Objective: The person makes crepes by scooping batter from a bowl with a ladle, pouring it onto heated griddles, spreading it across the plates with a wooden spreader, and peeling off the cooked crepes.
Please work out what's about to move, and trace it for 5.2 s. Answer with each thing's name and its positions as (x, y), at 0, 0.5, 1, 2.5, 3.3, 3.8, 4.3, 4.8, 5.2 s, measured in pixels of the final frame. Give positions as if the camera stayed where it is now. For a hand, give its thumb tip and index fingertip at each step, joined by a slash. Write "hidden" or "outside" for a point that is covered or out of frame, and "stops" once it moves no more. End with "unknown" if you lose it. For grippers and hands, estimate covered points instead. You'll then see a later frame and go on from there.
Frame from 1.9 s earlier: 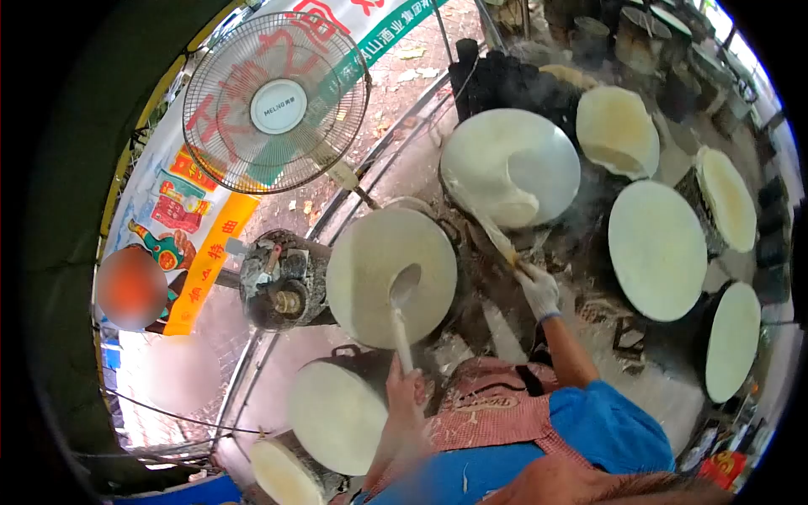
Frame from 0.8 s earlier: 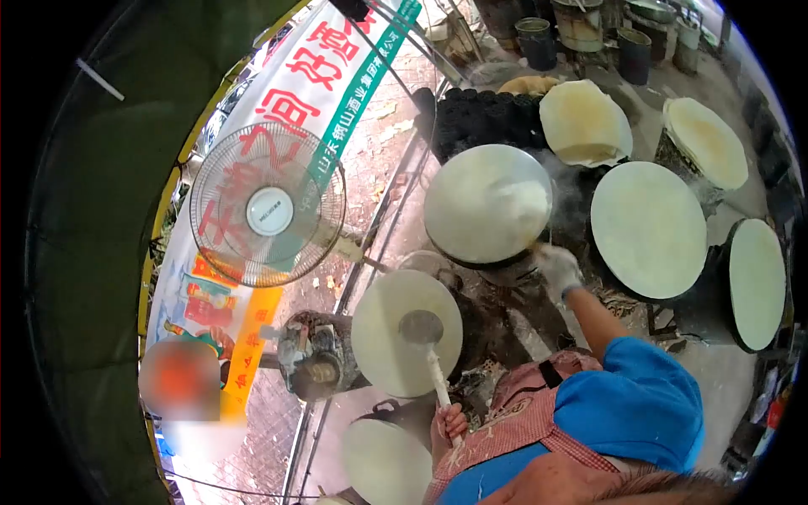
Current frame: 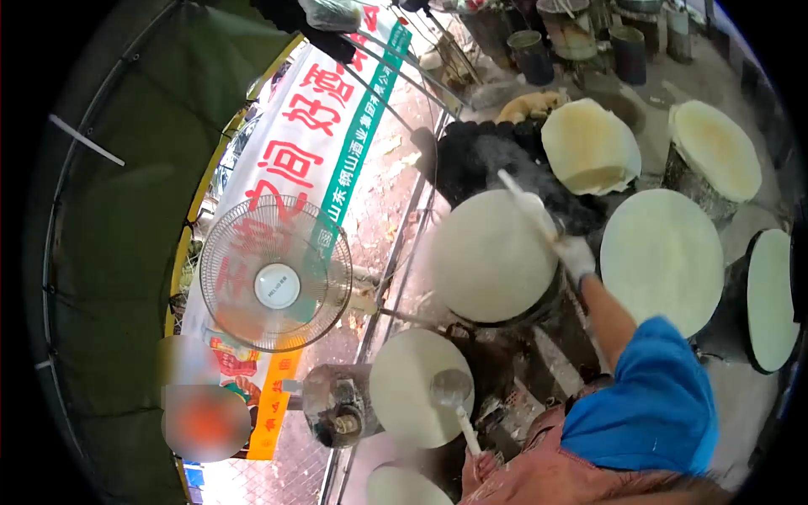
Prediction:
metal ladle with pale handle: (463, 419) (445, 425) (444, 366) (652, 445) (649, 452) (646, 440) (634, 437) (648, 411) (668, 412)
long wooden spreader: (533, 212) (520, 274) (543, 234) hidden (742, 303) (739, 312) hidden hidden hidden
large thin round crepe: (771, 299) (771, 299) (771, 299) (771, 299) (771, 299) (777, 300) (792, 292) (791, 192) (726, 105)
left hand: (493, 458)/(493, 461) (455, 450)/(453, 464) (449, 383)/(451, 396) (640, 456)/(632, 475) (635, 467)/(628, 482) (633, 456)/(624, 470) (629, 445)/(624, 456) (650, 425)/(651, 434) (678, 405)/(683, 409)
right hand: (551, 245)/(554, 245) (557, 308)/(560, 303) (577, 264)/(579, 260) unknown

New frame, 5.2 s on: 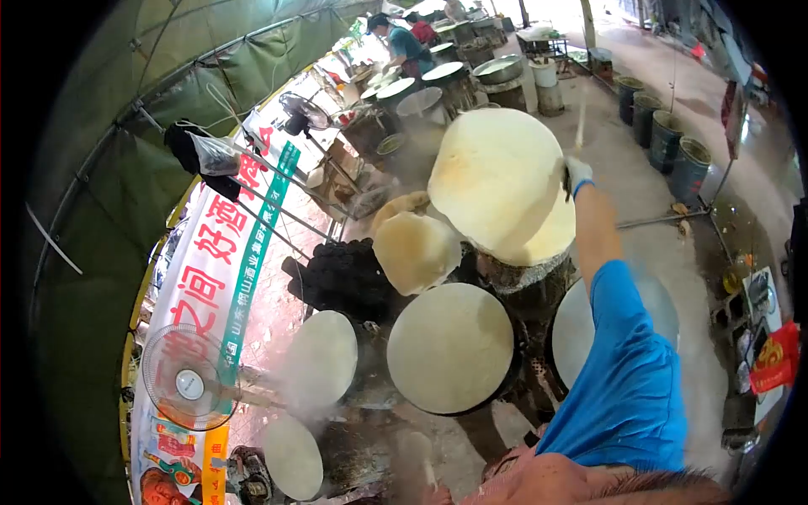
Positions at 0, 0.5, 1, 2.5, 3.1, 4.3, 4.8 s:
metal ladle with pale handle: (427, 470) (436, 459) (429, 503) hidden hidden (612, 327) (604, 334)
long wooden spreader: (581, 129) (580, 156) (384, 251) hidden hidden (687, 351) (658, 340)
large thin round crepe: (496, 179) (524, 220) stops
left hand: (443, 465)/(448, 468) (444, 447)/(452, 446) (421, 477)/(431, 474) unknown
right hand: (564, 158)/(564, 168) (576, 196)/(582, 201) (397, 262)/(405, 255) outside outside (700, 396)/(701, 381) (664, 372)/(661, 366)

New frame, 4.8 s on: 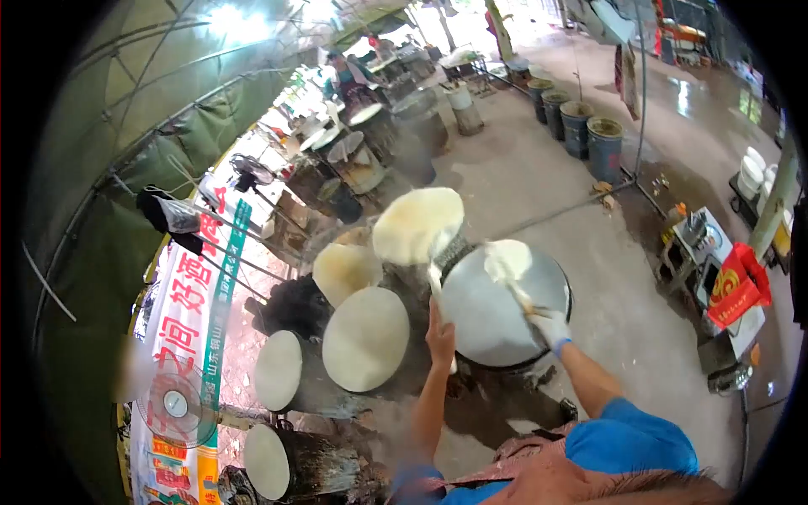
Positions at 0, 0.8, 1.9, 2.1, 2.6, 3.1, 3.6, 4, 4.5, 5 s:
metal ladle with pale handle: (437, 288) (443, 390) (450, 452) (452, 461) (453, 469) (448, 472) (431, 490) (427, 491) (443, 478) (474, 454)
long wooden spreader: (516, 290) (502, 295) (510, 301) (483, 281) (489, 311) (508, 324) (503, 379) (506, 378) (552, 337) (549, 292)
left hand: (451, 326)/(432, 303) (456, 433)/(442, 415) (481, 471)/(461, 471) (484, 478)/(462, 475) (486, 485)/(465, 484) (480, 487)/(456, 482) outside/(438, 499) outside outside (483, 495)/outside
right hand: (532, 317)/(533, 314) (539, 317)/(539, 315) (558, 289)/(559, 293) (528, 274)/(529, 277) (535, 286)/(533, 287) (555, 291)/(553, 293) (538, 408)/(541, 401) (547, 400)/(547, 394) (578, 371)/(579, 365) (582, 343)/(587, 342)

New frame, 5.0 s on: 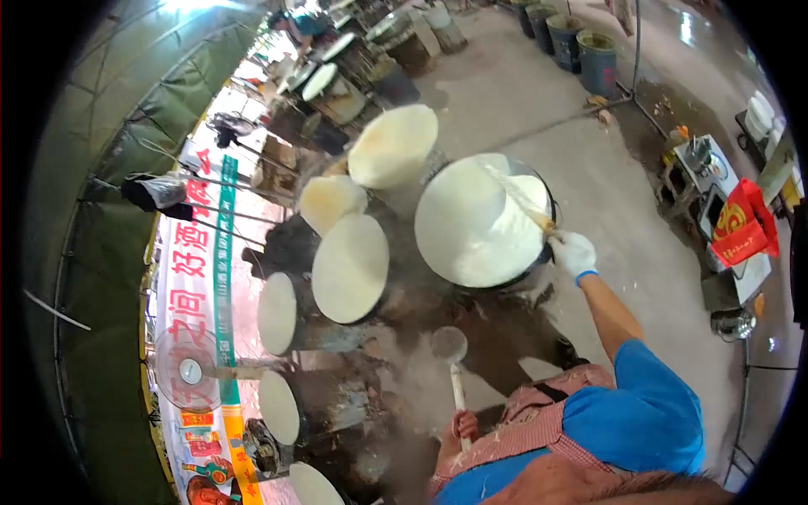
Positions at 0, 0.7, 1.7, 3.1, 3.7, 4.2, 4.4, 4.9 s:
metal ladle with pale handle: (457, 383) (453, 388) (421, 306) (360, 458) (401, 497) outside outside outside
long wooden spreader: (525, 207) (512, 228) (536, 238) (352, 400) (335, 492) outside outside outside
left hand: (468, 428)/(467, 440) (460, 417)/(457, 429) (426, 323)/(426, 333) (363, 461)/(366, 459) (407, 494)/(409, 493) (455, 504)/(450, 504) outside outside
right hand: (565, 265)/(571, 264) (539, 245)/(541, 240) (573, 257)/(576, 253) (379, 388)/(386, 380) (327, 465)/(327, 458) (375, 498)/(369, 500) outside outside

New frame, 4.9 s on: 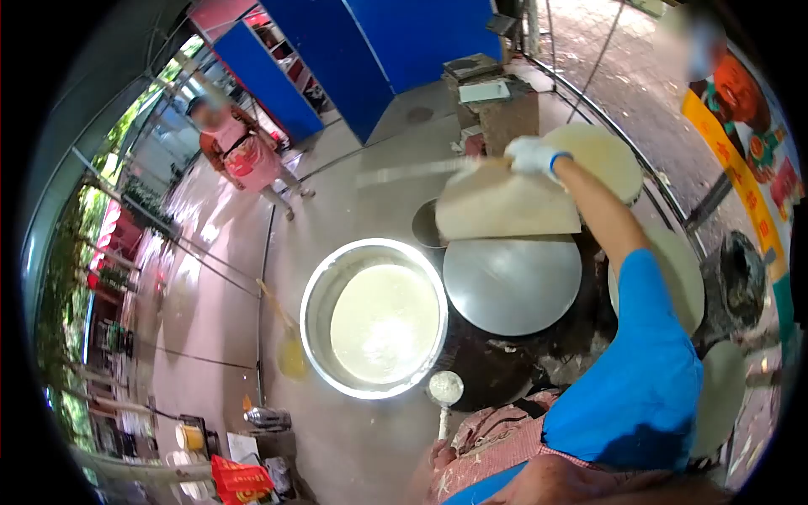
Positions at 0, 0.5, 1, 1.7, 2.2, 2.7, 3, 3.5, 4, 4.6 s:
metal ladle with pale handle: (443, 420) (485, 387) (470, 369) (368, 381) (230, 332) (284, 339) (345, 338) (496, 272) (494, 234) (423, 327)
long wooden spreader: (433, 168) (643, 145) (646, 145) (382, 349) (325, 313) (356, 335) (407, 351) (587, 304) (550, 272) (522, 255)
large thin round crepe: (505, 202) (584, 158) (591, 165) stops
left hand: (442, 442)/(456, 445) (488, 393)/(497, 398) (469, 386)/(474, 397) (374, 382)/(372, 388) (237, 352)/(240, 343) (284, 352)/(279, 360) (340, 352)/(329, 364) (495, 299)/(493, 295) (488, 268)/(489, 239) (414, 364)/(413, 338)
right hand: (516, 167)/(512, 163) (634, 161)/(633, 168) (645, 172)/(650, 176) (416, 350)/(430, 343) (369, 344)/(374, 329) (409, 367)/(424, 363) (448, 386)/(460, 385) (602, 378)/(613, 362) (560, 321)/(563, 314) (524, 305)/(528, 301)

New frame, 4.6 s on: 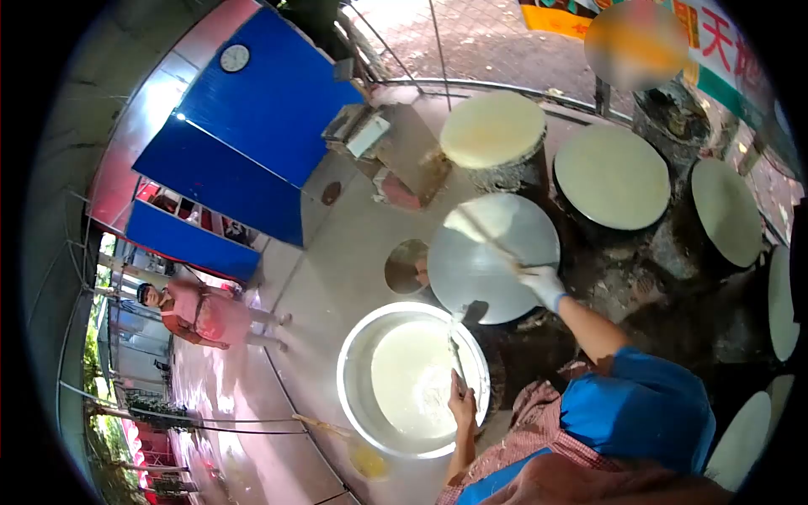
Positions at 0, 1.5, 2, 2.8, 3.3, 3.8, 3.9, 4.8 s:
metal ladle with pale handle: (456, 356) (468, 404) (472, 416) (476, 442) (466, 461) (471, 476) (473, 482) (509, 417)
long wooden spreader: (490, 240) (500, 260) (503, 257) (521, 276) (498, 335) (534, 312) (556, 291) (540, 272)
left hand: (472, 390)/(455, 370) (504, 426)/(480, 423) (510, 434)/(487, 432) (514, 461)/(492, 458) (496, 492)/(475, 480) (496, 497)/(492, 493) (495, 497)/(500, 504) (521, 443)/(525, 451)
right hand: (522, 276)/(523, 271) (548, 247)/(555, 247) (553, 229)/(554, 231) (571, 236)/(575, 235) (542, 359)/(541, 348) (567, 340)/(567, 332) (587, 317)/(586, 310) (579, 287)/(579, 283)

